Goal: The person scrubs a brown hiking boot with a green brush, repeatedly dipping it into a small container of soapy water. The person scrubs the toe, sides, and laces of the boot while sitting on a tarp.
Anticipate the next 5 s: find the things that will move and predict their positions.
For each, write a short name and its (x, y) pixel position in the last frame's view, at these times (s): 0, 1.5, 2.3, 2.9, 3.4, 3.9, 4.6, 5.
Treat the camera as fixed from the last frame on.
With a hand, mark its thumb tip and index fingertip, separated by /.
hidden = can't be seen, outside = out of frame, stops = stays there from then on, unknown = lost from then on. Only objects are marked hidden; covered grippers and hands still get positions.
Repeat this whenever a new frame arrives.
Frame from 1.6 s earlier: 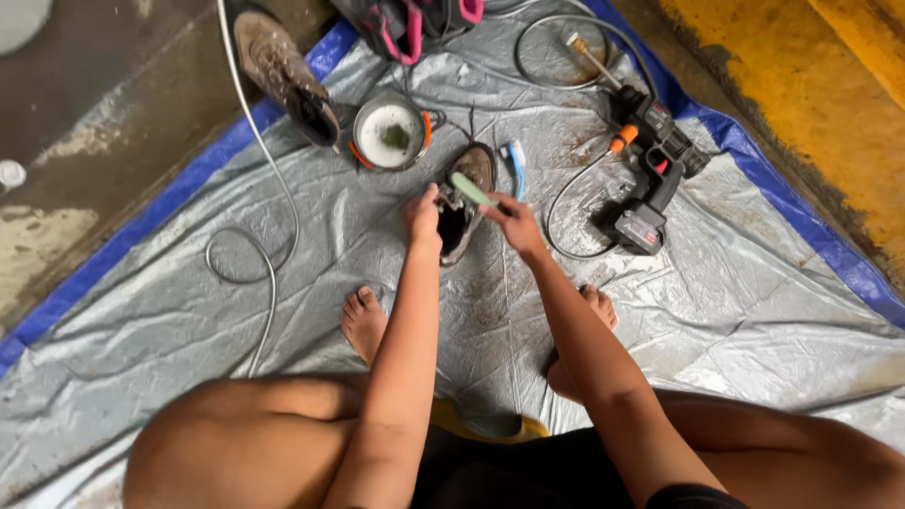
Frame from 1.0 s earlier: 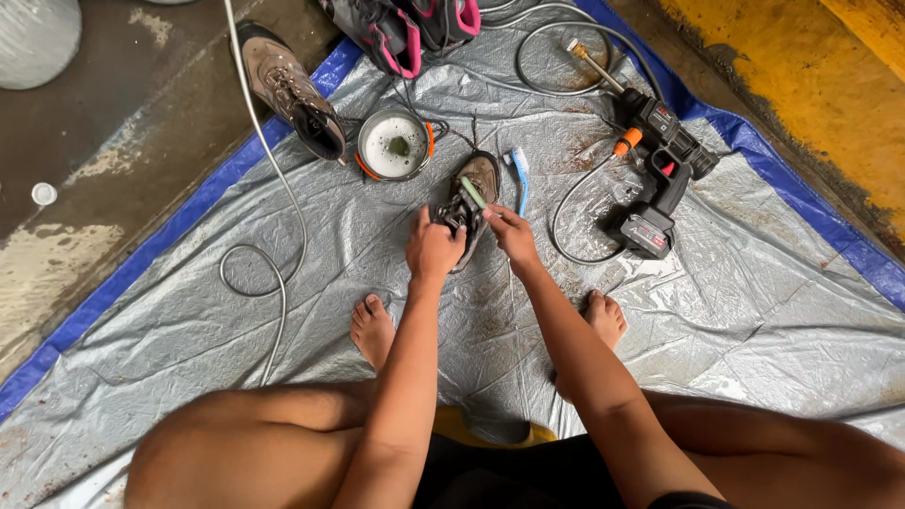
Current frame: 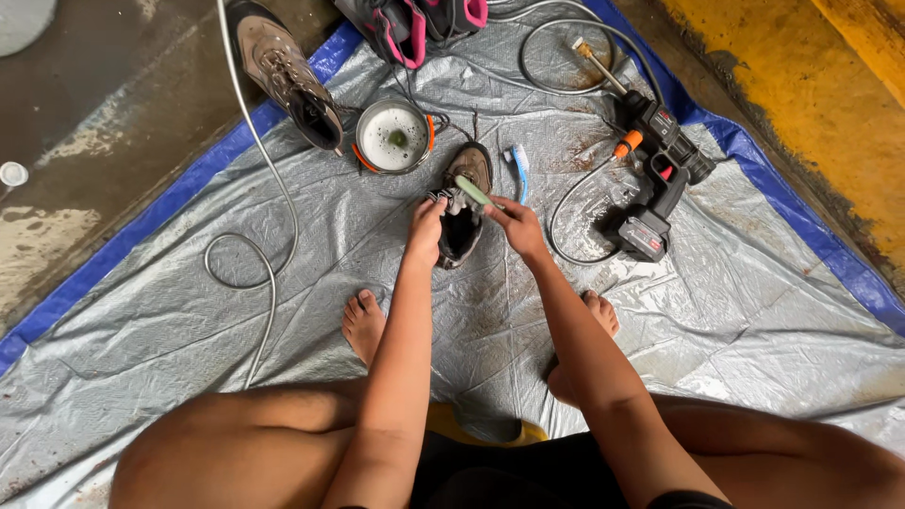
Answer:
left hand: (443, 199)/(447, 203) (449, 184)/(449, 192) (460, 222)/(456, 221) (470, 235)/(466, 233) (464, 234)/(457, 234) (458, 227)/(448, 226) (422, 201)/(425, 208) (429, 201)/(430, 204)
right hand: (483, 205)/(487, 196) (481, 210)/(483, 194) (486, 200)/(488, 187) (484, 212)/(477, 194) (501, 189)/(494, 166) (492, 197)/(495, 181) (472, 207)/(474, 189) (479, 197)/(485, 181)

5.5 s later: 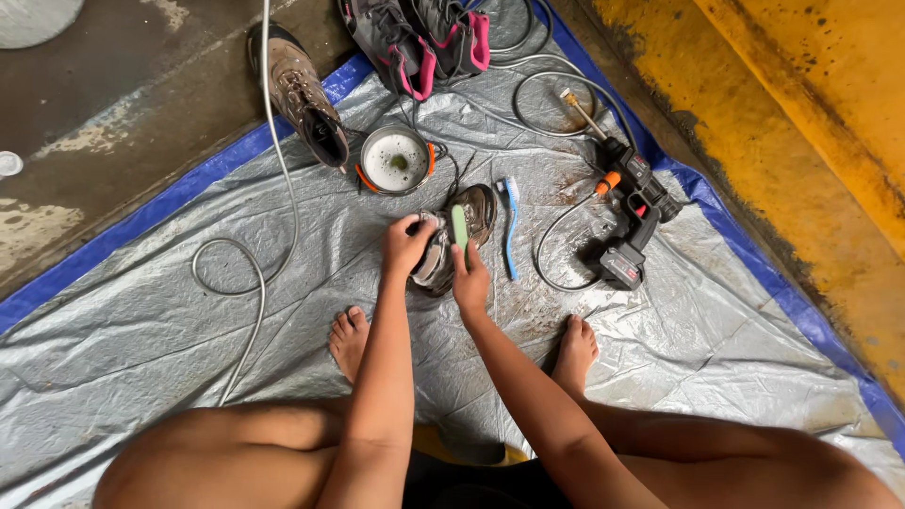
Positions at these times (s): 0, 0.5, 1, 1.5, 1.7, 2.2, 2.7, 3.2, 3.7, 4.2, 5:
green scrub brush: (460, 230) (462, 220) (449, 242) (435, 234) (450, 226) (475, 229) (466, 256) (459, 264) (453, 271) (468, 239) (471, 232)
left hand: (437, 219)/(426, 216) (428, 246)/(416, 228) (422, 246)/(383, 219) (430, 256)/(395, 239) (432, 258)/(396, 239) stops
right hand: (454, 242)/(468, 239) (465, 237)/(469, 216) (454, 260)/(459, 239) (436, 250)/(443, 230) (447, 247)/(456, 225) (485, 248)/(484, 230) (482, 277)/(477, 249) (479, 282)/(469, 254) (481, 285)/(463, 263) (477, 250)/(472, 229) (481, 231)/(470, 219)

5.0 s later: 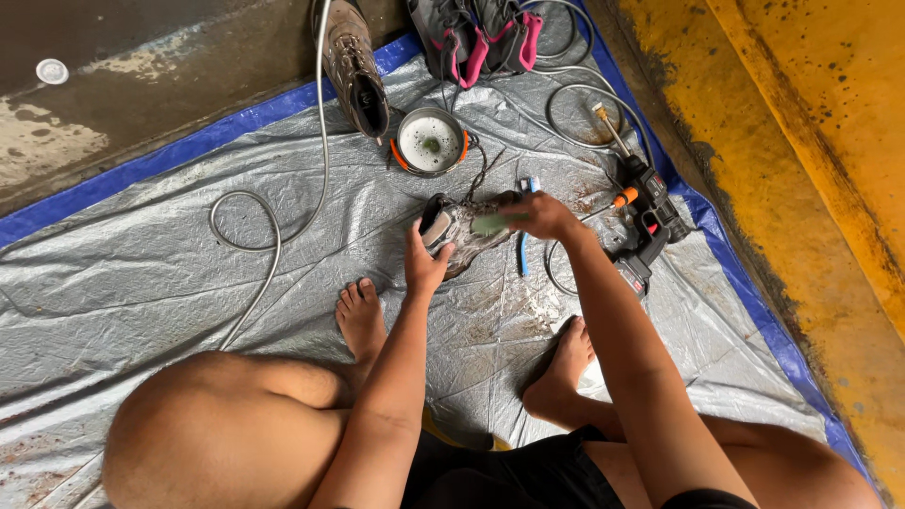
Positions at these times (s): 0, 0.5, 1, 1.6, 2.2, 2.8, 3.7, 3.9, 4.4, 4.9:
green scrub brush: (493, 222) (501, 203) (514, 207) (502, 229) (491, 229) (501, 221) (472, 250) (491, 232) (485, 238) (469, 238)
left hand: (454, 245)/(420, 216) (454, 247)/(421, 216) (457, 249)/(423, 218) (455, 248)/(422, 220) (440, 233)/(401, 224) (438, 232)/(401, 224) (437, 234)/(400, 226) (438, 233)/(400, 224) (437, 233)/(400, 224) (438, 226)/(408, 224)
right hand: (504, 222)/(494, 210) (514, 214)/(508, 200) (521, 217)/(518, 208) (505, 245)/(502, 227) (498, 247)/(500, 226) (506, 244)/(513, 219) (482, 271)/(482, 242) (495, 253)/(503, 228) (493, 258)/(496, 233) (481, 259)/(482, 241)

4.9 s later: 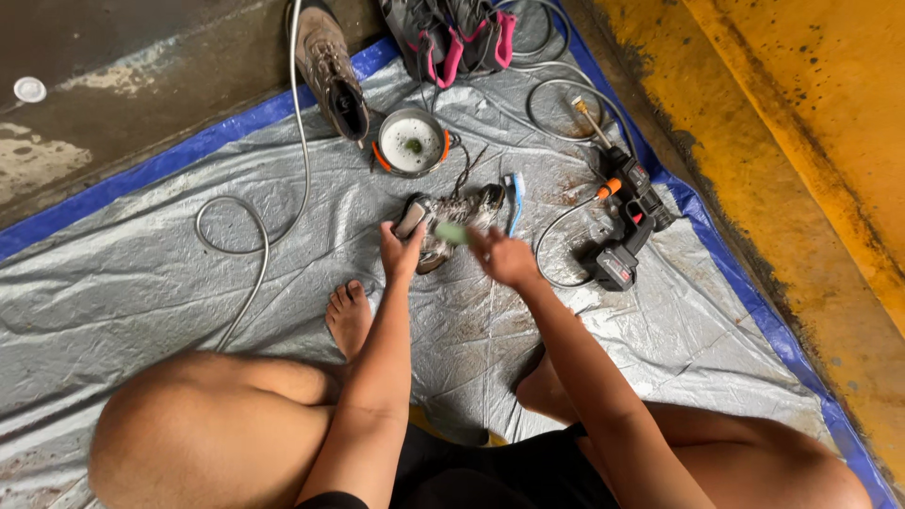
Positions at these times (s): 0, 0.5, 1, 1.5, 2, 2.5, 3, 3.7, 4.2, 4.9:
green scrub brush: (455, 233) (454, 237) (469, 219) (440, 253) (426, 263) (432, 229) (437, 223) (428, 230) (459, 190) (497, 195)
left hand: (424, 224)/(396, 223) (425, 218)/(411, 216) (423, 218)/(410, 216) (415, 217)/(415, 217) (410, 219)/(410, 219) (401, 222)/(406, 224) (418, 257)/(402, 223) (425, 259)/(404, 226) (441, 210)/(432, 178) (463, 210)/(451, 179)
right hand: (469, 254)/(469, 236) (464, 257)/(463, 236) (471, 238)/(476, 214) (451, 271)/(446, 245) (442, 278)/(433, 257) (436, 252)/(440, 227) (443, 248)/(443, 220) (440, 248)/(434, 221) (457, 210)/(461, 192) (497, 212)/(506, 187)

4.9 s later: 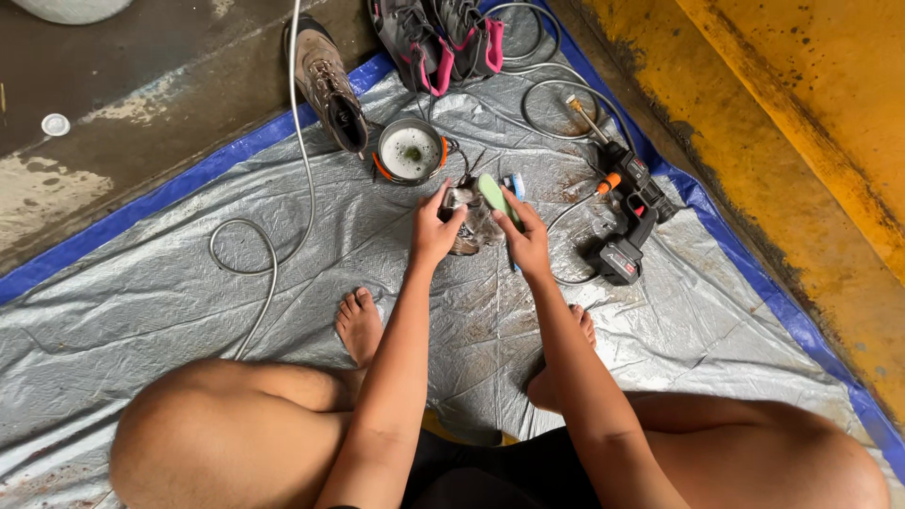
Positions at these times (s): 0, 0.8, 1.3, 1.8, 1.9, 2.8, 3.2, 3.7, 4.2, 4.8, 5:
green scrub brush: (495, 197) (497, 201) (499, 196) (507, 182) (486, 189) (501, 189) (503, 186) (520, 180) (500, 186) (515, 177) (492, 193)
left hand: (463, 213)/(450, 184) (472, 209)/(457, 172) (472, 206)/(461, 174) (482, 210)/(471, 178) (481, 211)/(469, 183) (480, 212)/(480, 182) (480, 213)/(477, 182) (481, 214)/(480, 173) (480, 210)/(472, 181) (481, 211)/(471, 183) (481, 212)/(473, 188)
right hand: (496, 213)/(503, 188) (497, 211)/(505, 198) (500, 206)/(508, 192) (504, 192)/(513, 177) (488, 199)/(498, 180) (500, 197)/(508, 184) (503, 197)/(514, 185) (514, 192)/(526, 183) (500, 196)/(511, 183) (513, 187)/(524, 175) (493, 204)/(501, 183)

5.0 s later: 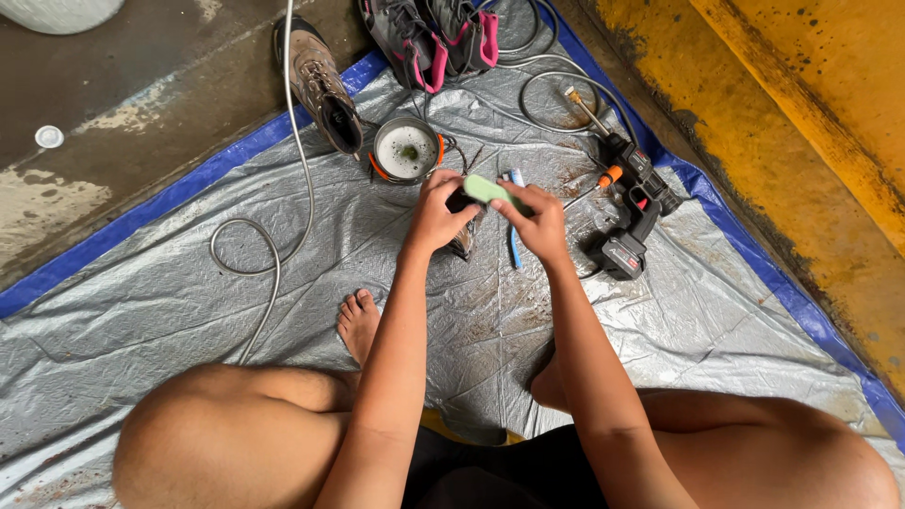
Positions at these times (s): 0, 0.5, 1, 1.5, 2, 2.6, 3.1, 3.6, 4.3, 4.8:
brown hiking boot: (460, 213) (462, 213) (458, 213) (444, 212) (436, 213) (435, 214) (434, 216) (418, 213) (436, 235) (442, 240)
green scrub brush: (488, 192) (500, 178) (494, 183) (480, 189) (459, 194) (449, 204) (445, 196) (456, 223) (471, 224) (484, 222)
left hand: (477, 211)/(469, 187) (479, 212)/(471, 177) (475, 208)/(468, 183) (439, 193)/(442, 169) (427, 193)/(429, 169) (427, 189)/(426, 168) (428, 188)/(427, 169) (437, 204)/(400, 191) (423, 234)/(394, 218) (419, 227)/(400, 210)
right hand: (489, 203)/(497, 181) (498, 189)/(513, 176) (492, 196)/(501, 179) (480, 199)/(490, 186) (460, 205)/(468, 192) (450, 215)/(458, 198) (450, 207)/(453, 189) (457, 238)/(463, 221) (470, 234)/(478, 221) (483, 233)/(490, 220)

